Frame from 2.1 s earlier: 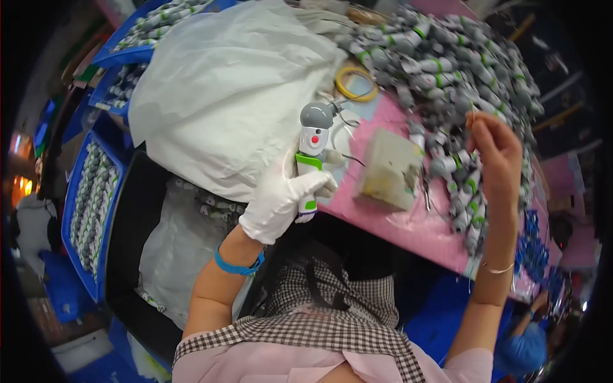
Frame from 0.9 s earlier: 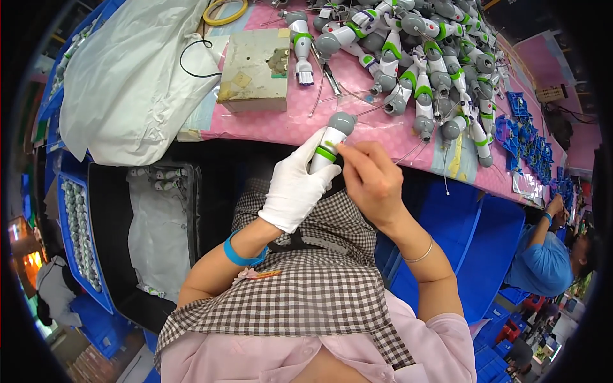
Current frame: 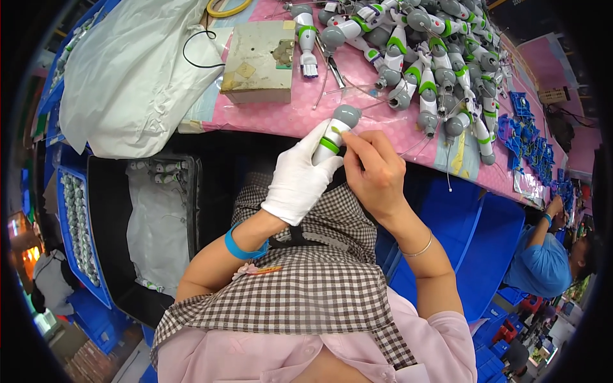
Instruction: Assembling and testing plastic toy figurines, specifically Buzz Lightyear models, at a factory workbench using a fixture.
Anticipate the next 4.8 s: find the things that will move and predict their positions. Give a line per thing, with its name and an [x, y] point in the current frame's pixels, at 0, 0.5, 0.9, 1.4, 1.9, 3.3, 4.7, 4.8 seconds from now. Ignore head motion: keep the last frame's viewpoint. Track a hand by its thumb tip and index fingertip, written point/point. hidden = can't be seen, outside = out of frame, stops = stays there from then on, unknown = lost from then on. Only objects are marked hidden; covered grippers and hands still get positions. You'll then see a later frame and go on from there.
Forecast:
white and green toy arm: [329, 144] [328, 142] [327, 140] [321, 143] [320, 143] [294, 146] [309, 159] [307, 159]
small thin cleaning stick: [340, 133] [338, 135] [339, 133] [332, 138] [336, 126] [375, 131] [322, 140] [311, 150]
left hand: [337, 161]/[330, 125] [337, 159]/[329, 123] [337, 158]/[329, 123] [329, 142]/[331, 126] [314, 135]/[328, 124] [268, 125]/[312, 116] [289, 117]/[329, 124] [292, 121]/[328, 128]
right hand: [353, 149]/[346, 135] [353, 153]/[347, 138] [353, 150]/[347, 136] [345, 149]/[341, 138] [352, 138]/[349, 127] [381, 145]/[381, 135] [337, 153]/[332, 142] [334, 155]/[329, 143]

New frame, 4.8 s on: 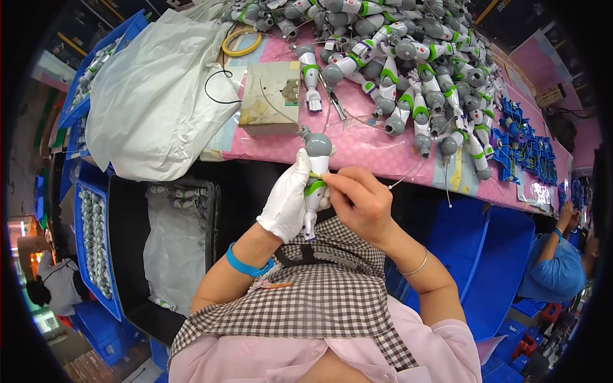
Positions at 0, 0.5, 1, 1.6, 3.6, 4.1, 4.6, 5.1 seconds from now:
white and green toy arm: [315, 184] [273, 177] [290, 203] [272, 146] hidden [194, 255] stops
white and green toy arm: [355, 59] [355, 59] [355, 59] [355, 59] hidden [359, 56] [274, 87] [264, 129]
left hand: [301, 151]/[333, 156] [243, 145]/[294, 140] [260, 158]/[307, 184] [273, 132]/[278, 127] [209, 253]/[215, 246] [177, 226]/[179, 229] [246, 65]/[259, 55] [227, 110]/[261, 94]
right hand: [338, 180]/[332, 169] [355, 91]/[358, 88] [345, 107]/[333, 104] [313, 98]/[312, 103] [359, 100]/[355, 88] [352, 70]/[343, 54] [311, 103]/[308, 52] [301, 186]/[296, 147]

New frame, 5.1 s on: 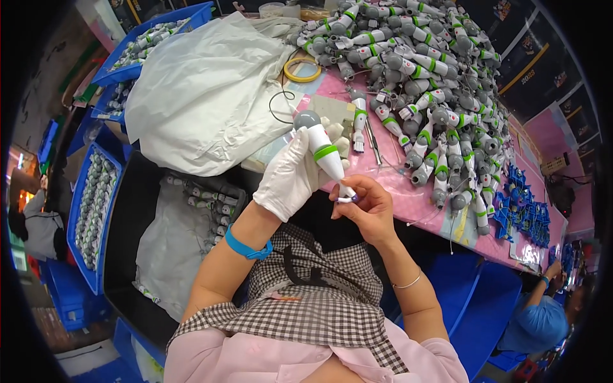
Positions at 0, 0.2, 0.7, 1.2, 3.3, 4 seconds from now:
white and green toy arm: [325, 153] [316, 168] [298, 154] [308, 142] stops
small thin cleaning stick: hidden hidden hidden [369, 127] [321, 149] [321, 144]
left hand: [297, 127]/[326, 123] [291, 132]/[327, 133] [285, 143]/[289, 129] [304, 137]/[297, 131] [305, 137]/[302, 133] [300, 129]/[300, 129]
right hand: [341, 210]/[344, 176] [337, 222]/[332, 199] [397, 143]/[400, 141] [370, 132]/[375, 134] [323, 155]/[324, 150] [320, 155]/[321, 149]

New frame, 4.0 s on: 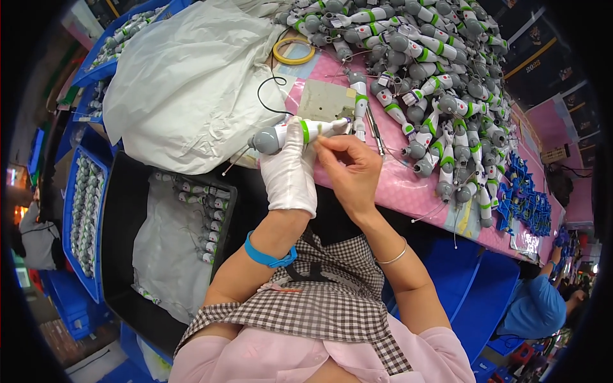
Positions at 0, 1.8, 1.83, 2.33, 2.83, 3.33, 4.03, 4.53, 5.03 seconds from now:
white and green toy arm: [303, 133] [324, 208] [323, 210] [320, 207] [317, 167] [317, 166] [287, 190] [209, 273] hidden
white and green toy arm: [360, 102] [360, 102] [360, 102] [360, 102] [360, 102] [360, 102] [360, 102] [381, 93] [385, 120]
left hand: [294, 122]/[294, 120] [311, 160]/[345, 183] [312, 163]/[345, 186] [337, 189]/[338, 193] [324, 141]/[333, 148] [324, 142]/[334, 148] [291, 171]/[301, 171] [195, 261]/[197, 262] [207, 246]/[204, 252]
right hand: [318, 150]/[319, 143] [400, 128]/[386, 120] [399, 130]/[384, 122] [365, 131]/[361, 130] [358, 125]/[358, 129] [359, 122]/[360, 129] [365, 109]/[367, 108] [384, 94]/[387, 83] [397, 138]/[383, 120]

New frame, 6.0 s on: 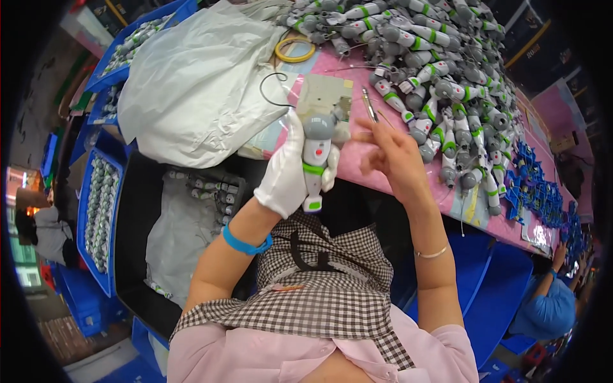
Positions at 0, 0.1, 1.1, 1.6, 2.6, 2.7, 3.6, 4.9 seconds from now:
white and green toy arm: [314, 166] [320, 189] [313, 153] [320, 149] [231, 269] hidden hidden hidden
white and green toy arm: [391, 96] [391, 96] [391, 96] [391, 96] [414, 79] [415, 79] [331, 138] [320, 145]
left hand: [286, 116]/[340, 138] [300, 142]/[347, 170] [324, 137]/[326, 138] [326, 127]/[337, 132] [228, 259]/[227, 264] [222, 264]/[219, 274] [308, 116]/[331, 110] [330, 153]/[322, 125]
right hand: [369, 136]/[356, 130] [385, 110]/[371, 104] [355, 113]/[353, 123] [353, 113]/[352, 127] [424, 88]/[423, 75] [428, 81]/[419, 85] [338, 202]/[337, 171] [347, 144]/[342, 132]

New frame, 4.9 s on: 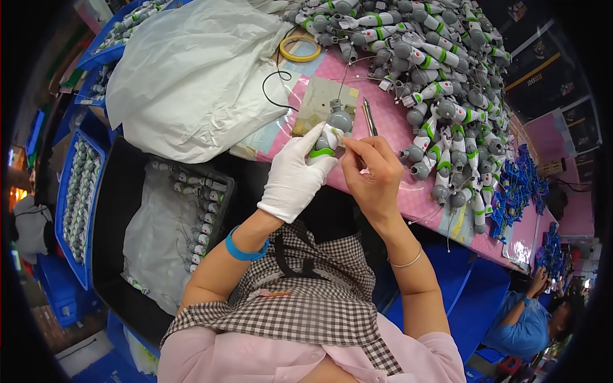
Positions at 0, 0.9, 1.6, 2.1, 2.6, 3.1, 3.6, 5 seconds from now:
white and green toy arm: [323, 151] [295, 152] [297, 168] [315, 195] [323, 200] [314, 158] stops
small thin cleaning stick: [340, 137] [378, 137] [387, 122] hidden hidden hidden hidden hidden
left hand: [330, 160]/[323, 129] [274, 129]/[314, 124] [262, 116]/[333, 125] [312, 163]/[336, 165] [335, 183]/[338, 186] [325, 138]/[330, 145] [325, 132]/[334, 142] [328, 139]/[331, 140]
right hand: [349, 153]/[347, 141] [383, 153]/[381, 138] [392, 132]/[391, 125] [382, 126]/[370, 126] [367, 132]/[361, 128] [359, 125]/[361, 124] stops

